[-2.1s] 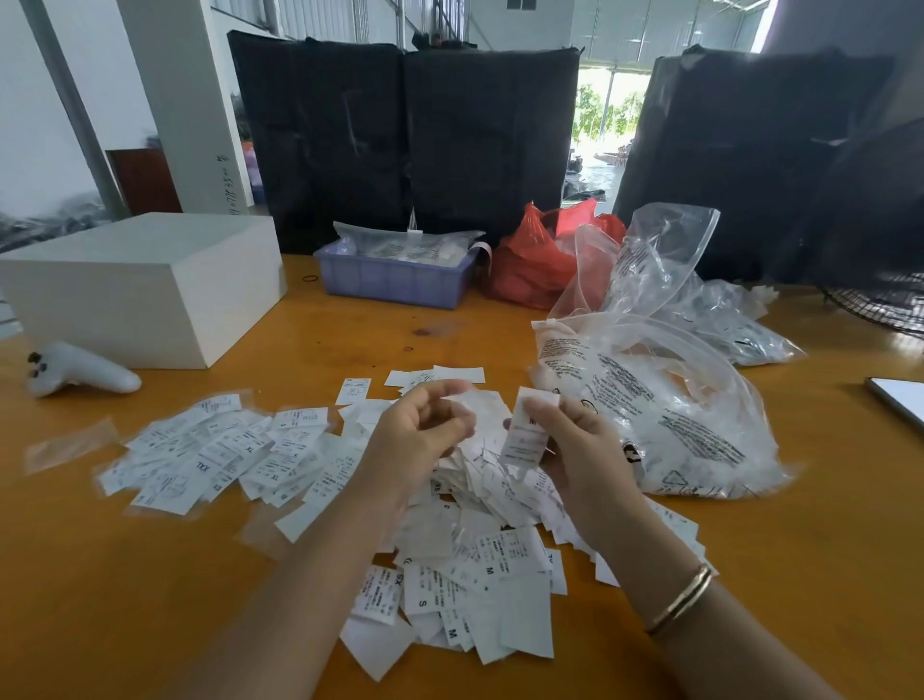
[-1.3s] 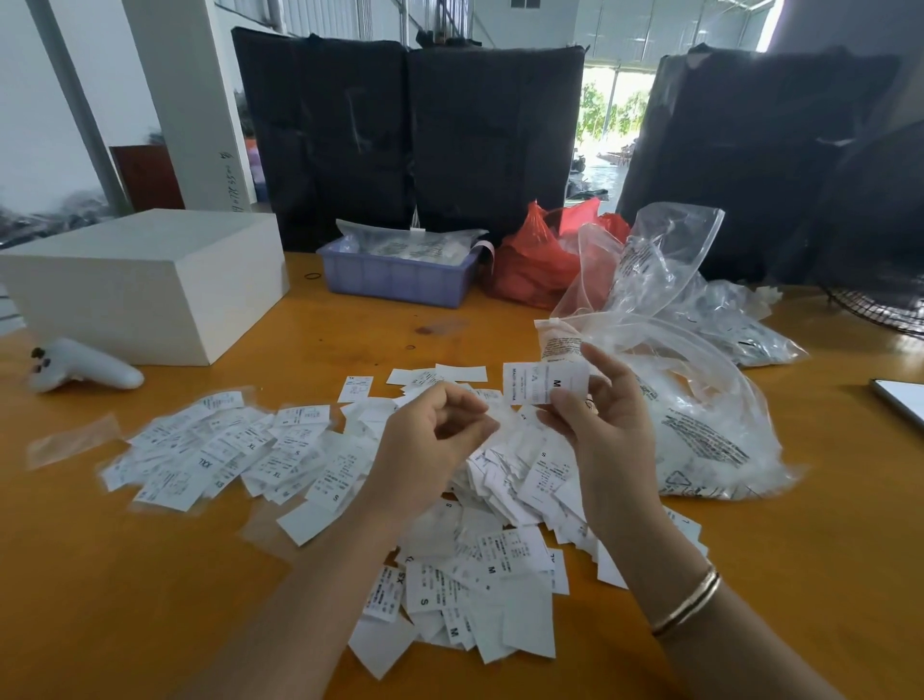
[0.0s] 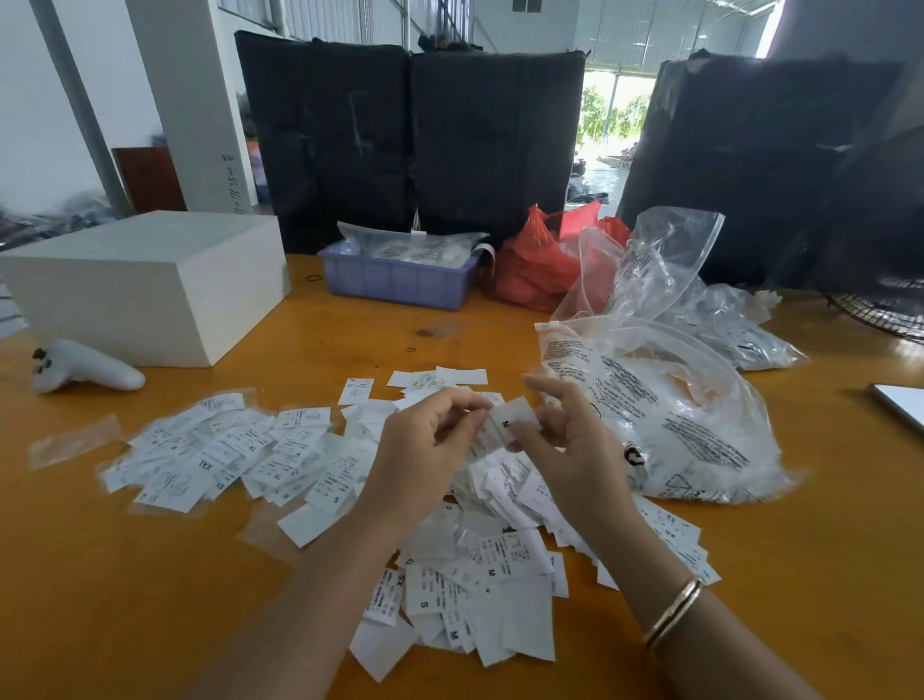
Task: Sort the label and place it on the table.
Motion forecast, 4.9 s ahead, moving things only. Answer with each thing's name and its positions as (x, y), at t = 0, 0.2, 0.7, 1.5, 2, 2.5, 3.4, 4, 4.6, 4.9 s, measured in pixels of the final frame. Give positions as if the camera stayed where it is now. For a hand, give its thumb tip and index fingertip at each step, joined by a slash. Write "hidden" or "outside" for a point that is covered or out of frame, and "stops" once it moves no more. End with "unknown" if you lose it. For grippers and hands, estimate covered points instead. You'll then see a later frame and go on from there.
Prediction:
white size M label: (504, 424) (493, 428) (478, 430) (385, 455) (321, 471) stops
small clear plastic sleeve: (479, 437) (473, 438) (474, 436) (383, 457) (321, 471) stops
small clear plastic sleeve: hidden hidden hidden hidden hidden hidden (656, 394) (486, 445) (429, 395) (431, 397)
left hand: (482, 411)/(495, 403) (471, 403)/(480, 400) (472, 400)/(480, 396) (339, 410)/(327, 386) (452, 432)/(457, 416) (466, 444)/(473, 429) (461, 434)/(469, 417) (494, 432)/(495, 426) (428, 396)/(426, 382) (429, 386)/(431, 379)
right hand: (510, 420)/(519, 385) (522, 406)/(530, 401) (491, 433)/(486, 407) (669, 426)/(652, 390) (669, 431)/(656, 442) (665, 418)/(652, 429) (641, 374)/(636, 350) (501, 429)/(483, 410) (477, 457)/(478, 417) (470, 446)/(469, 431)

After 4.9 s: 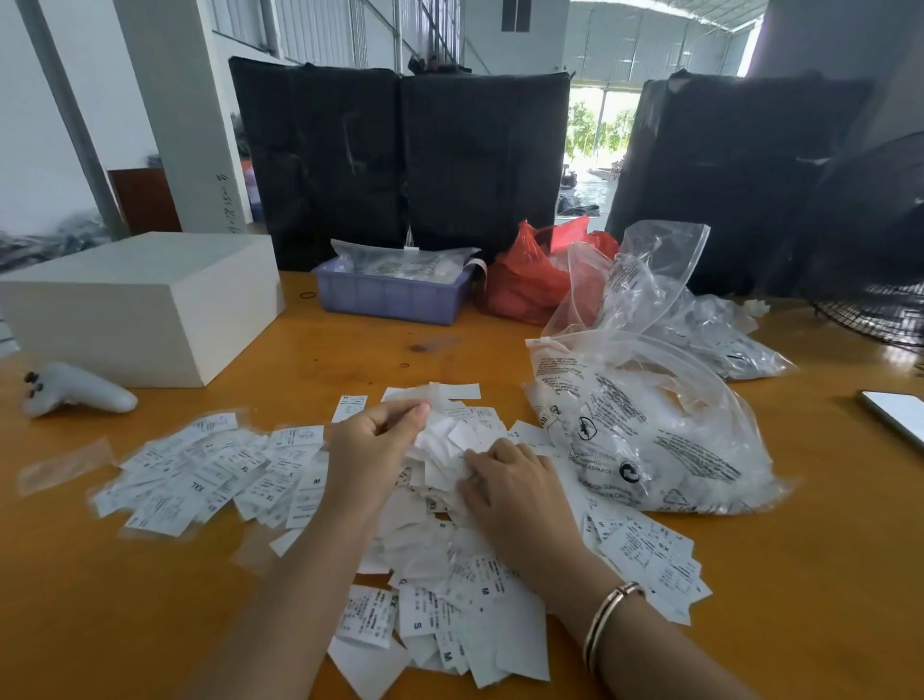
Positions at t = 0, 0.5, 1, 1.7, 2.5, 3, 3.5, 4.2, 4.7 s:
white printed label: hidden (481, 452) (512, 430) (513, 431) (531, 411) (486, 435) (496, 434) (541, 429) (511, 445)
small clear plastic sleeve: (423, 414) (438, 422) (442, 423) (456, 438) (481, 459) (451, 447) (461, 461) (471, 445) (470, 446)
left hand: (421, 404)/(423, 396) (437, 414)/(441, 414) (446, 420)/(446, 421) (457, 429)/(450, 430) (492, 450)/(490, 447) (455, 432)/(460, 414) (487, 461)/(483, 445) (465, 440)/(470, 422) (469, 437)/(471, 421)
right hand: (463, 463)/(462, 447) (480, 442)/(475, 457) (513, 435)/(518, 414) (501, 441)/(507, 421) (513, 421)/(499, 432) (472, 446)/(464, 469) (483, 451)/(474, 471) (507, 437)/(498, 442) (484, 457)/(489, 474)

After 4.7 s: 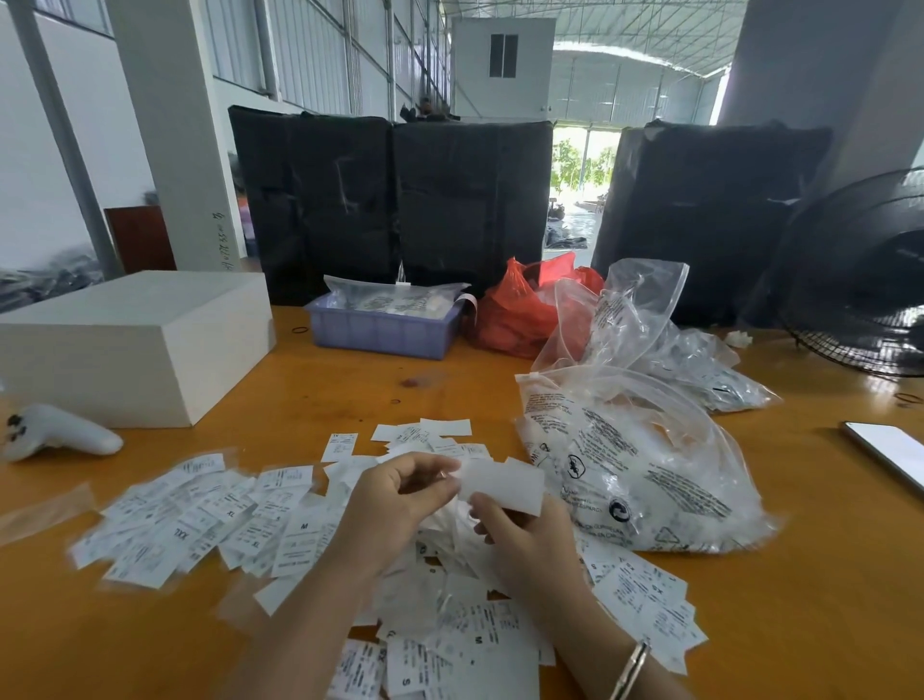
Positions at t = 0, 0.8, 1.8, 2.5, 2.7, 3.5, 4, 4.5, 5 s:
white printed label: (501, 485) (495, 493) (453, 511) (475, 513) (475, 510) (318, 461) (300, 542) stops
small clear plastic sleeve: (459, 488) (450, 498) (447, 515) (469, 519) (470, 515) (318, 464) (300, 542) stops
small clear plastic sleeve: hidden hidden hidden hidden hidden hidden hidden (591, 434) (471, 492)
left hand: (458, 478)/(460, 462) (455, 485)/(455, 463) (467, 494)/(466, 476) (425, 423)/(461, 448) (471, 504)/(478, 487) (320, 458)/(317, 446) (437, 482)/(451, 466) (499, 507)/(513, 503) (454, 477)/(454, 480)
right hand: (474, 499)/(479, 516) (468, 512)/(475, 531) (475, 498)/(475, 510) (498, 495)/(474, 492) (504, 492)/(478, 484) (633, 429)/(617, 407) (630, 468)/(614, 444) (592, 425)/(585, 410) (493, 482)/(483, 463)

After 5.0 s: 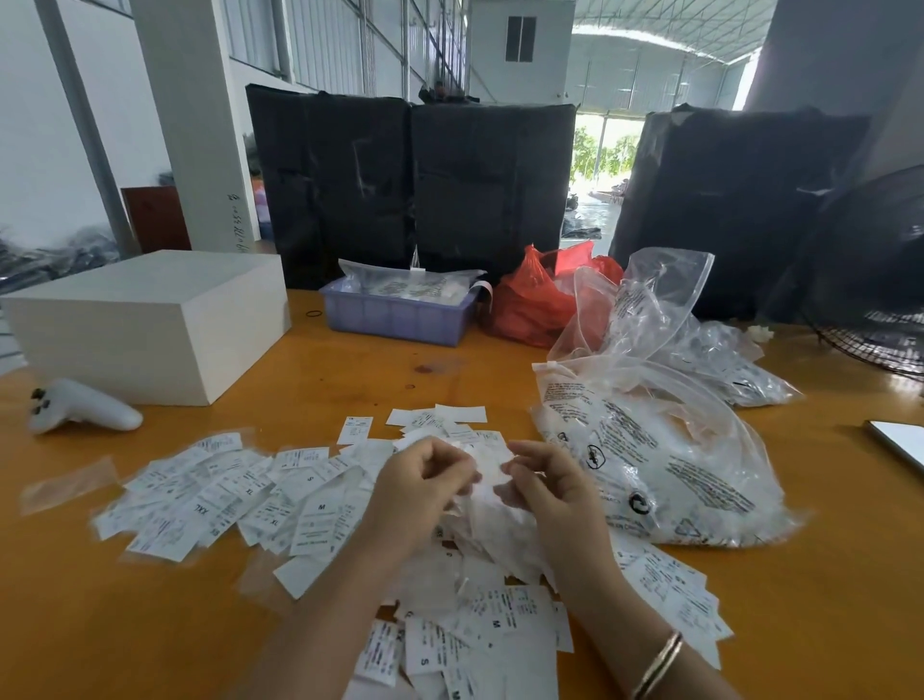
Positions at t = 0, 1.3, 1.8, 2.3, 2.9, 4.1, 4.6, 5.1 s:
white size XL label: hidden hidden (482, 467) (499, 480) (542, 438) (515, 453) (544, 453) (532, 457)
small clear plastic sleeve: (489, 478) (443, 442) (443, 435) (437, 437) (469, 462) (470, 465) (477, 467) (479, 466)
left hand: (473, 462)/(473, 465) (435, 447)/(430, 428) (446, 434)/(446, 432) (441, 435)/(429, 411) (473, 452)/(476, 442) (482, 460)/(485, 442) (480, 461)/(480, 442) (481, 466)/(487, 452)
right hand: (512, 469)/(503, 449) (461, 484)/(461, 481) (484, 461)/(472, 464) (511, 481)/(487, 469) (536, 439)/(531, 443) (513, 457)/(502, 456) (531, 455)/(532, 446) (515, 457)/(519, 456)

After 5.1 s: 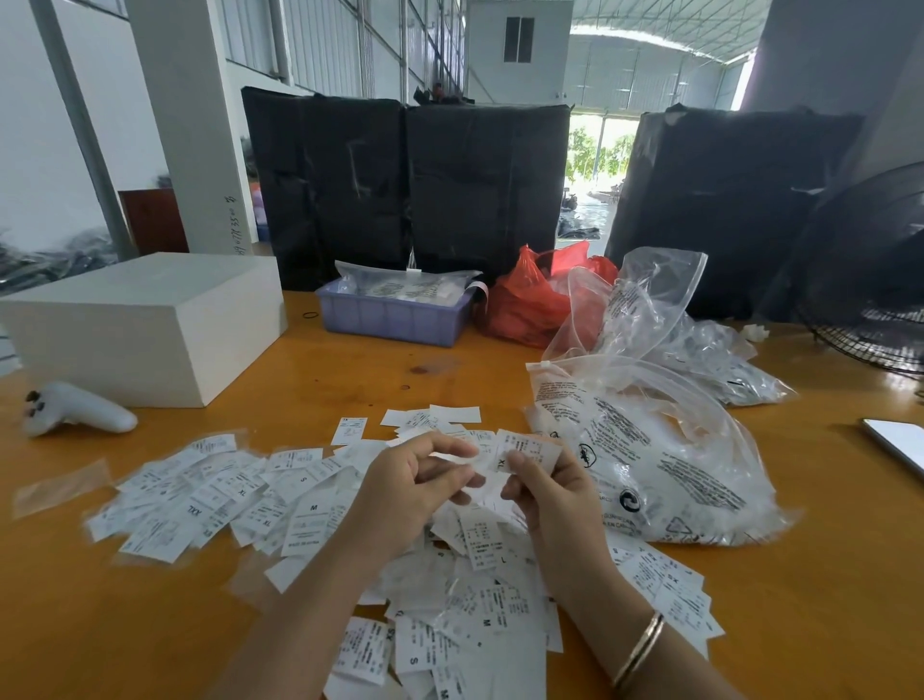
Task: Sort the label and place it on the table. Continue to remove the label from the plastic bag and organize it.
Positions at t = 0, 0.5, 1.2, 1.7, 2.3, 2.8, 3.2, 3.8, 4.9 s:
white size XL label: (523, 456) (498, 480) (500, 467) (514, 464) (501, 469) (522, 454) (492, 482) (497, 469) (519, 450)
small clear plastic sleeve: (469, 466) (457, 475) (457, 477) (458, 474) (458, 478) (461, 476) (456, 484) (458, 475) (462, 474)
left hand: (472, 466)/(477, 452) (469, 462)/(466, 444) (464, 458)/(464, 454) (456, 446)/(460, 450) (463, 455)/(465, 456) (462, 451)/(466, 455) (466, 460)/(466, 456) (462, 450)/(467, 454) (460, 451)/(472, 456)
right hand: (505, 457)/(509, 455) (484, 476)/(480, 474) (488, 469)/(494, 464) (498, 462)/(495, 461) (487, 468)/(489, 466) (515, 450)/(508, 454) (490, 466)/(484, 481) (494, 469)/(487, 454) (518, 452)/(524, 415)

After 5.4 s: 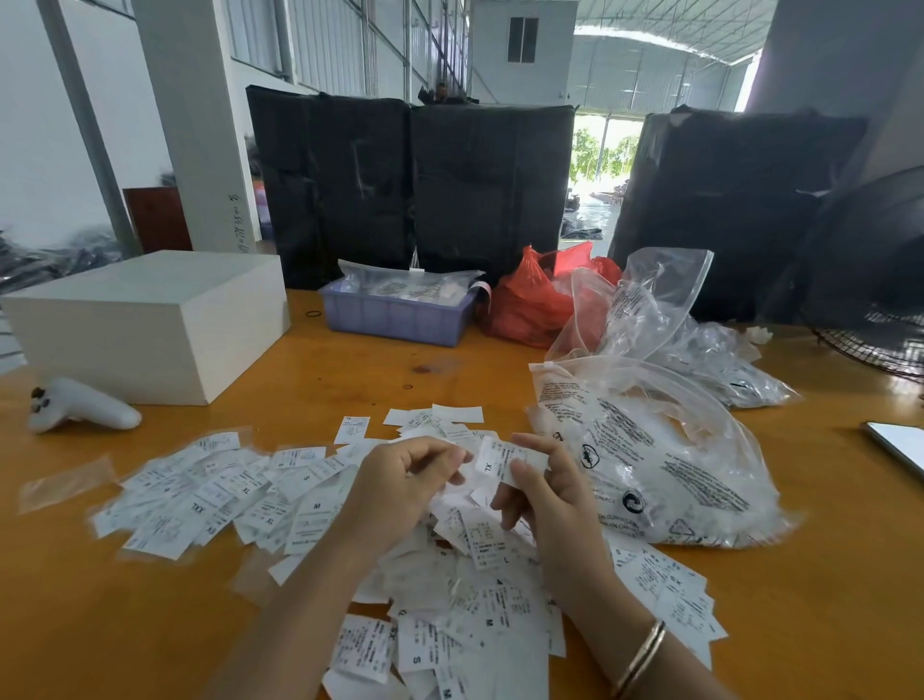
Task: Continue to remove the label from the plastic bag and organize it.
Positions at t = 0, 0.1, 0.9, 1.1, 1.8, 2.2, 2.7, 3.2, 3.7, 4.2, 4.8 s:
white size XL label: (511, 462) (508, 468) (498, 483) (521, 451) (516, 458) (511, 469) (500, 486) (519, 456) (505, 462) (518, 454) (508, 456)
left hand: (462, 448)/(475, 456) (462, 447)/(472, 456) (469, 458)/(471, 461) (462, 450)/(474, 460) (468, 451)/(477, 419) (468, 447)/(476, 408) (485, 476)/(497, 462) (462, 459)/(468, 443) (467, 459)/(472, 438) (465, 463)/(470, 439) (468, 459)/(464, 449)
right hand: (513, 461)/(504, 442) (509, 463)/(499, 447) (499, 477)/(484, 460) (519, 457)/(524, 413) (517, 460)/(510, 435) (512, 472)/(499, 450) (505, 478)/(490, 465) (515, 462)/(513, 440) (499, 468)/(504, 447) (510, 461)/(518, 435) (499, 468)/(501, 439)

